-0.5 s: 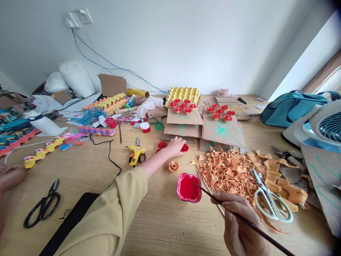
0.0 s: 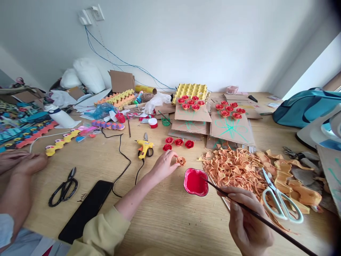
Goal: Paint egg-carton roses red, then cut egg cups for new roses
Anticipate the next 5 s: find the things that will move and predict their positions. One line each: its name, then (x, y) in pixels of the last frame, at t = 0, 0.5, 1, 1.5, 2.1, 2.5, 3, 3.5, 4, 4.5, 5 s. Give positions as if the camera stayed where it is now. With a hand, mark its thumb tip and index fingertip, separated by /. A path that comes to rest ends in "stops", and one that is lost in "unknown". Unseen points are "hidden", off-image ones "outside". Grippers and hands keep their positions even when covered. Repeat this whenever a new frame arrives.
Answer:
orange egg-carton rose: (181, 161) (177, 164) (174, 174) (176, 176) (176, 176) (181, 181) (183, 186) (184, 187) (185, 187) (185, 186) (182, 184)
long dark paintbrush: (256, 215) (253, 214) (228, 189) (220, 189) (242, 196) (228, 217) (233, 220) (232, 222) (227, 226) (224, 226) (243, 209)
left hand: (177, 163)/(178, 159) (179, 169)/(181, 157) (177, 181)/(175, 167) (178, 182)/(177, 169) (178, 182)/(177, 169) (181, 187)/(185, 173) (184, 192)/(188, 178) (184, 194)/(190, 179) (184, 195)/(190, 180) (183, 196)/(188, 178) (183, 191)/(183, 177)
right hand: (230, 201)/(228, 200) (220, 199)/(215, 194) (209, 191)/(203, 187) (204, 191)/(200, 190) (217, 193)/(211, 188) (209, 206)/(201, 200) (204, 202)/(195, 198) (204, 205)/(195, 200) (202, 210)/(193, 205) (203, 212)/(194, 207) (234, 205)/(224, 205)

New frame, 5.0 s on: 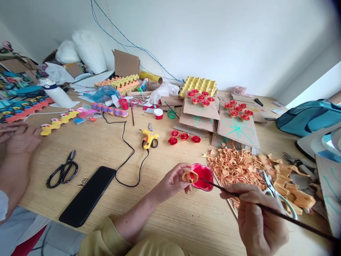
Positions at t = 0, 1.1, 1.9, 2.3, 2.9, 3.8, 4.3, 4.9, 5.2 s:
orange egg-carton rose: (190, 177) (185, 173) (188, 177) (188, 176) (188, 177) (189, 177) (187, 175) (185, 173) (184, 172)
long dark paintbrush: (262, 207) (224, 176) (246, 202) (253, 205) (252, 211) (245, 217) (247, 214) (239, 212) (243, 214)
left hand: (192, 184)/(192, 171) (190, 178)/(188, 170) (192, 184)/(193, 174) (191, 182)/(193, 172) (189, 182)/(194, 172) (189, 183)/(195, 172) (190, 180)/(193, 171) (189, 175)/(192, 171) (187, 173)/(189, 167)
right hand: (250, 203)/(242, 202) (211, 181)/(206, 184) (216, 192)/(209, 188) (222, 194)/(214, 191) (219, 199)/(211, 194) (214, 201)/(205, 197) (220, 200)/(210, 196) stops

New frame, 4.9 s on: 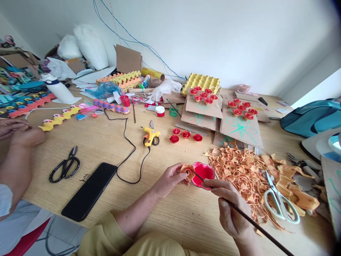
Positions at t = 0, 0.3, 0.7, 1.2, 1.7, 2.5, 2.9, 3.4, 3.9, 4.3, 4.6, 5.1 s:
long dark paintbrush: (242, 213) (246, 215) (242, 185) (227, 182) (224, 183) (254, 204) (258, 206) (241, 217) (226, 218) (222, 218) (223, 218) (225, 217)
left hand: (191, 174)/(194, 170) (189, 171)/(191, 166) (188, 172)/(190, 165) (191, 174)/(191, 167) (191, 175)/(191, 166) (195, 182)/(194, 169) stops
right hand: (220, 202)/(211, 195) (221, 200)/(212, 195) (220, 184)/(215, 180) (212, 184)/(205, 181) (210, 186)/(203, 184) (222, 190)/(217, 187) (223, 190)/(219, 189) (212, 196)/(207, 191) (209, 200)/(202, 195) (208, 201)/(200, 197) (208, 201)/(200, 196) (209, 200)/(203, 195)

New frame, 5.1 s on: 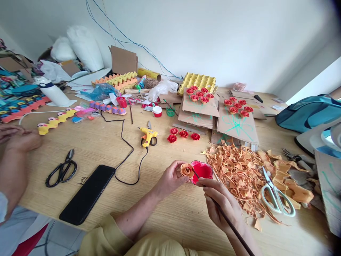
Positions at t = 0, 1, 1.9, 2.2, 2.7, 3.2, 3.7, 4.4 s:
long dark paintbrush: (223, 213) (223, 216) (217, 178) (220, 180) (244, 217) (232, 218) (224, 217) (215, 218)
right hand: (207, 197)/(201, 193) (210, 202)/(203, 197) (208, 182)/(201, 180) (208, 184)/(202, 183) (213, 196)/(207, 191) (207, 196)/(200, 190) (209, 199)/(200, 196) (208, 206)/(196, 203)

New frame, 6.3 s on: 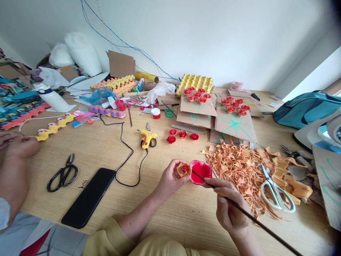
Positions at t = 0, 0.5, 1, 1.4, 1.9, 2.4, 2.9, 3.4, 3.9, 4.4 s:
long dark paintbrush: (244, 212) (224, 178) (249, 193) (236, 212) (242, 215) (241, 190) (219, 177) (218, 178) (248, 206) (217, 222)
right hand: (219, 198)/(215, 194) (210, 180)/(205, 179) (220, 186)/(213, 182) (209, 194)/(202, 190) (213, 195)/(208, 191) (217, 185)/(211, 182) (207, 181)/(201, 179) (207, 182)/(197, 181) (218, 194)/(215, 192) (202, 199)/(193, 199)

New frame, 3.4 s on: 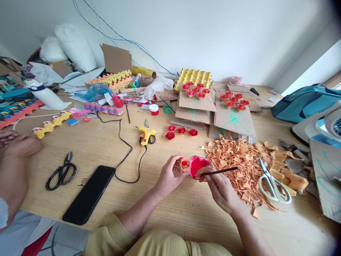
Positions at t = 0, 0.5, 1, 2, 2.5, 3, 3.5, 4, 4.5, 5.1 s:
long dark paintbrush: (217, 172) (246, 199) (216, 215) (225, 215) (231, 207) (238, 204) (241, 180) (219, 167) (220, 169) (239, 190)
left hand: (190, 172)/(185, 160) (193, 175)/(188, 162) (194, 177)/(188, 165) (194, 178)/(187, 164) (194, 177)/(187, 165) (194, 176)/(188, 165) (191, 172)/(183, 159) (188, 169)/(183, 156) (189, 170)/(186, 156) (194, 177)/(192, 163)
right hand: (206, 176)/(197, 176) (217, 188)/(214, 186) (201, 193)/(193, 194) (202, 192)/(196, 194) (204, 192)/(202, 190) (208, 190)/(206, 188) (218, 176)/(215, 171) (209, 173)/(204, 170) (211, 174)/(205, 172) (214, 183)/(210, 181)

